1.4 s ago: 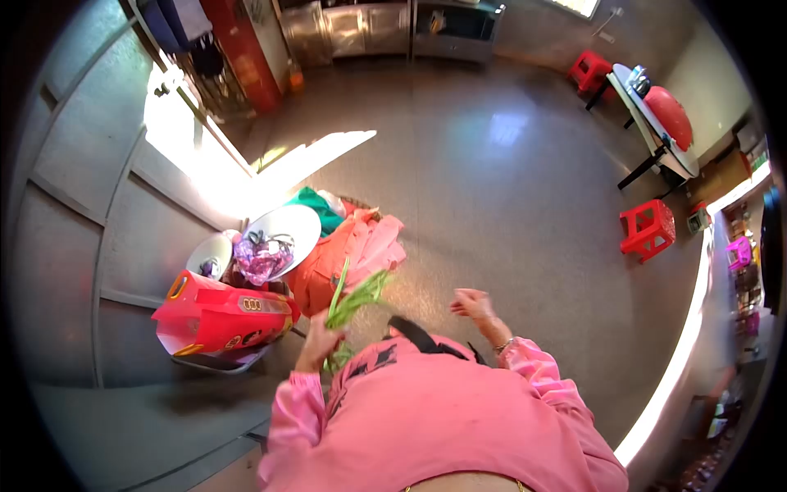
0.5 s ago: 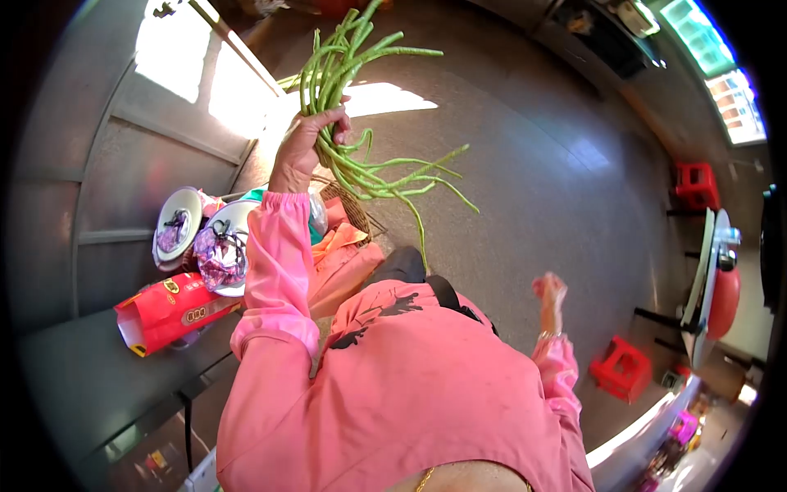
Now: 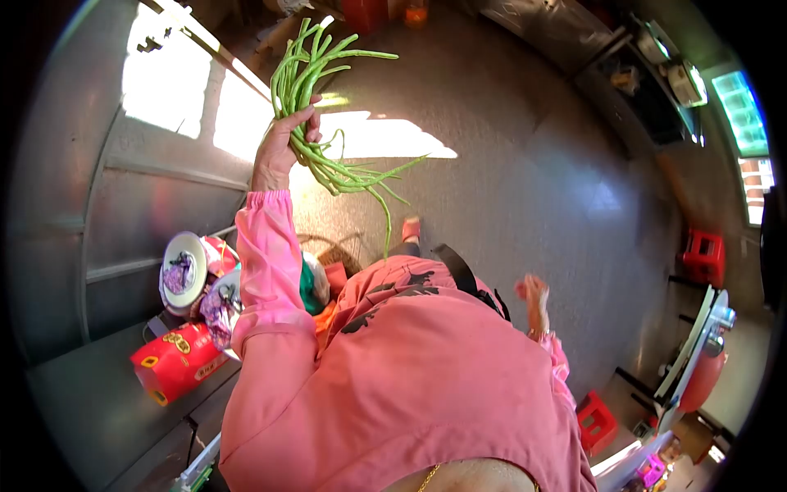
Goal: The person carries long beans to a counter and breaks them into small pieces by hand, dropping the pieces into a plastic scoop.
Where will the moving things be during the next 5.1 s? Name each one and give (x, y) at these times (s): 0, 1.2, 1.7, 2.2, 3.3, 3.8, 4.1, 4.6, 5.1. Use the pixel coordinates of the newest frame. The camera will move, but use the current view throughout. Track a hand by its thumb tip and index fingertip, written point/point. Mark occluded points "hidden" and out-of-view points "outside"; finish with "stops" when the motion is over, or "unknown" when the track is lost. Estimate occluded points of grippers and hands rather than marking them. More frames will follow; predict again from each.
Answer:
bunch of green long beans: (303, 121) (275, 0) outside outside (157, 35) (136, 52) (131, 61) (118, 74) (113, 81)
left hand: (310, 107)/(319, 98) outside/(284, 1) outside outside (161, 31)/(161, 33) (138, 48)/(138, 51) (132, 59)/(133, 60) (118, 72)/(120, 74) (110, 82)/(111, 84)
right hand: (528, 274)/(520, 281) outside outside outside outside (191, 12)/(194, 11) (158, 35)/(159, 34) (147, 41)/(149, 41) (150, 40)/(152, 39)

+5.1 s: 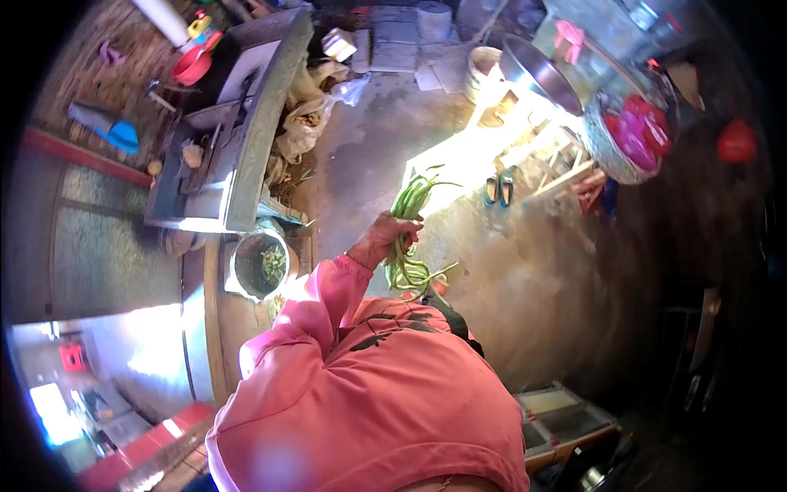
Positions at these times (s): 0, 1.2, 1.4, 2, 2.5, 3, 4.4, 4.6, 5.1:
bunch of green long beans: (403, 231) (232, 184) (219, 174) (168, 154) (142, 145) (175, 149) (213, 153) (211, 154) (208, 148)
cleaver with black handle: hidden hidden hidden (227, 117) (227, 117) (223, 117) (187, 138) (188, 152) (192, 168)
left hand: (419, 223)/(420, 219) (237, 173)/(238, 174) (226, 169)/(226, 171) (180, 153)/(176, 155) (150, 143)/(146, 148) (182, 147)/(179, 142) (226, 161)/(221, 161) (225, 162)/(221, 162) (232, 164)/(219, 169)
right hand: (505, 384)/(498, 386) (481, 177)/(488, 185) (468, 154)/(474, 160) (345, 68)/(347, 67) (236, 82)/(231, 78) (248, 100)/(242, 97) (202, 124)/(202, 123) (202, 137)/(201, 136) (204, 140)/(204, 142)

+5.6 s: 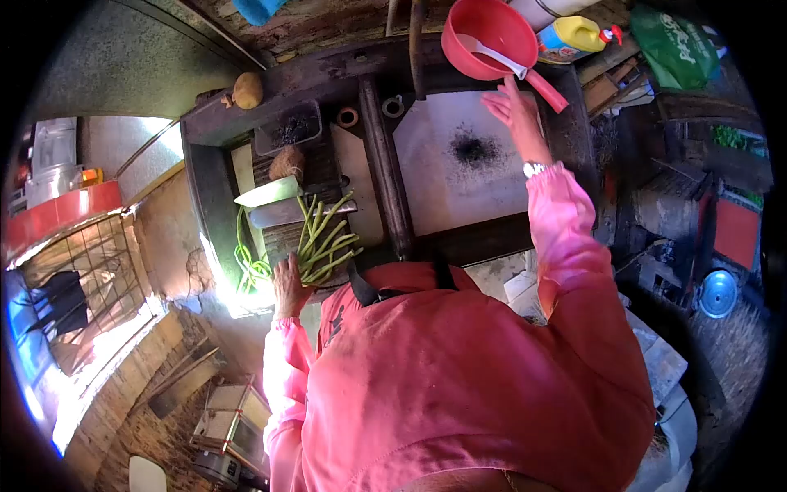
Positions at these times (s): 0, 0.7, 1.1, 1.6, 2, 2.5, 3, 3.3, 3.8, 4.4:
white plastic rice spoon: (489, 54) (483, 50) (493, 79) (288, 136) (298, 119) stops
red plastic scoop: (489, 39) (489, 39) (489, 39) (489, 39) (489, 39) (484, 38) (451, 160) (433, 157) (432, 164) (432, 164)
single green long bean: hidden hidden hidden hidden hidden hidden hidden hidden (329, 214) (358, 255)
left hand: (315, 285)/(291, 253) (319, 283)/(293, 246) (317, 272)/(300, 255) (324, 271)/(296, 241) (325, 270)/(300, 243) (319, 260)/(302, 247) (309, 260)/(298, 249) (305, 256)/(304, 249) (307, 246)/(304, 241) (349, 272)/(343, 262)
right hand: (508, 78)/(496, 88) (502, 59)/(505, 46) (520, 114)/(515, 106) (314, 137)/(318, 136) (378, 112)/(380, 97) (504, 86)/(505, 90) (460, 205)/(459, 208) (446, 201)/(451, 205) (410, 213)/(405, 210) (359, 257)/(342, 231)

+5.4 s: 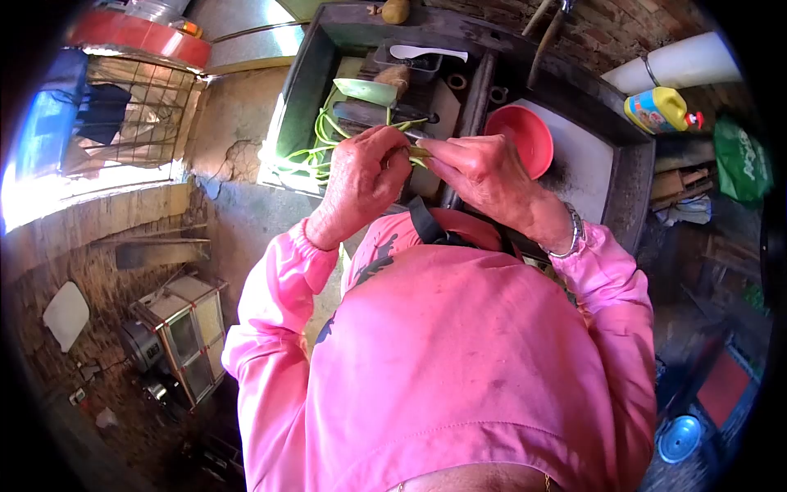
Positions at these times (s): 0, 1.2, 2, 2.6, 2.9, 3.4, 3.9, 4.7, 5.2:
single green long bean: (416, 153) (480, 167) (478, 158) (523, 138) (495, 155) (473, 167) (463, 167) (457, 161) (475, 160)
left hand: (402, 156)/(405, 149) (366, 172)/(375, 164) (405, 163)/(402, 160) (329, 198)/(325, 191) (446, 176)/(440, 150) (436, 178)/(440, 163) (432, 171)/(440, 159) (446, 177)/(450, 175) (455, 176)/(457, 176)
right hand: (434, 165)/(433, 151) (479, 133)/(459, 126) (499, 108)/(474, 100) (581, 84)/(553, 68) (552, 88)/(519, 75) (566, 131)/(551, 108) (519, 197)/(515, 195) (573, 127)/(557, 132) (540, 158)/(530, 150)

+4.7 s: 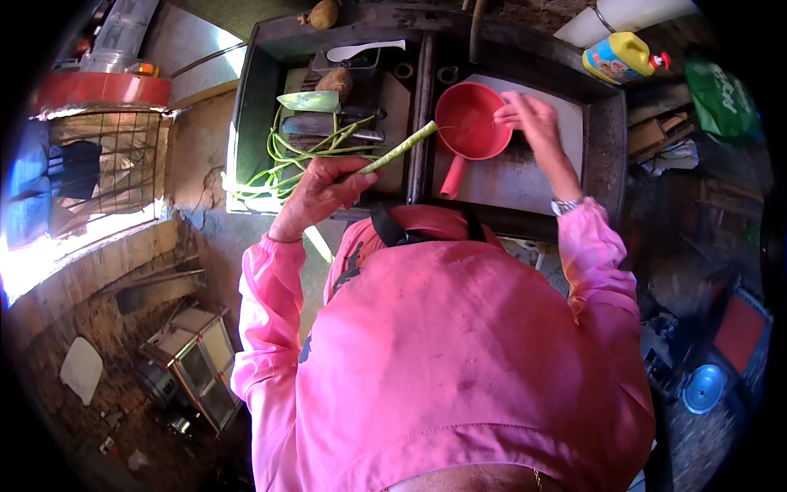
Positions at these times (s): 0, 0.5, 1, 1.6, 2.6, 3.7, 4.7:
single green long bean: (384, 160) (397, 156) (404, 152) (327, 118) (287, 140) (523, 208) (501, 181)
left hand: (374, 179)/(381, 176) (381, 177)/(386, 176) (406, 165)/(414, 158) (324, 76)/(353, 71) (282, 113)/(311, 99) (546, 190)/(552, 185) (493, 192)/(493, 197)
right hand: (515, 93)/(501, 102) (466, 139)/(456, 131) (426, 154)/(421, 161) (483, 192)/(479, 179) (498, 186)/(502, 191) (565, 212)/(568, 197) (560, 169)/(543, 183)

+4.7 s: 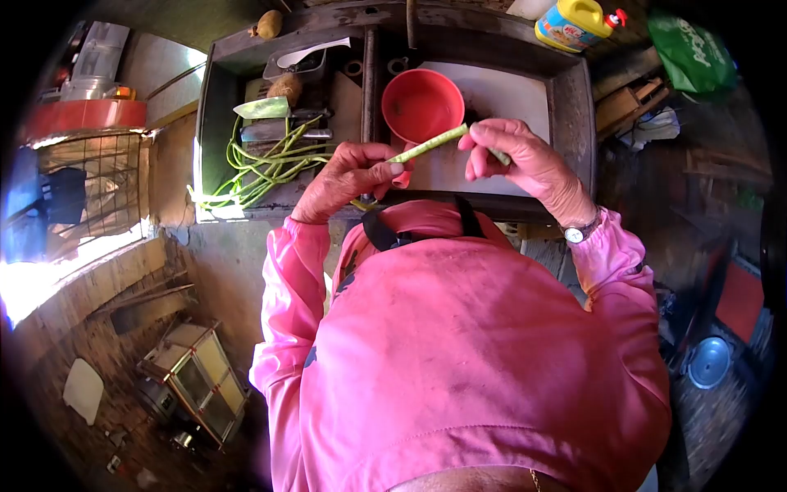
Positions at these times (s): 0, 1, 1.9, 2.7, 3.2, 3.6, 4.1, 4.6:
single green long bean: (412, 153) (423, 149) (428, 196) (359, 156) (362, 165) (387, 159) (382, 115) (369, 155)
left hand: (404, 165)/(412, 172) (424, 157)/(427, 174) (430, 201)/(431, 199) (355, 162)/(360, 168) (355, 174)/(363, 176) (389, 168)/(393, 158) (384, 115)/(384, 112) (319, 82)/(345, 76)
right hand: (476, 128)/(464, 149) (469, 130)/(453, 156) (439, 188)/(431, 211) (449, 103)/(443, 113) (424, 111)/(421, 112) (432, 144)/(428, 153) (420, 179)/(429, 184) (490, 169)/(492, 159)

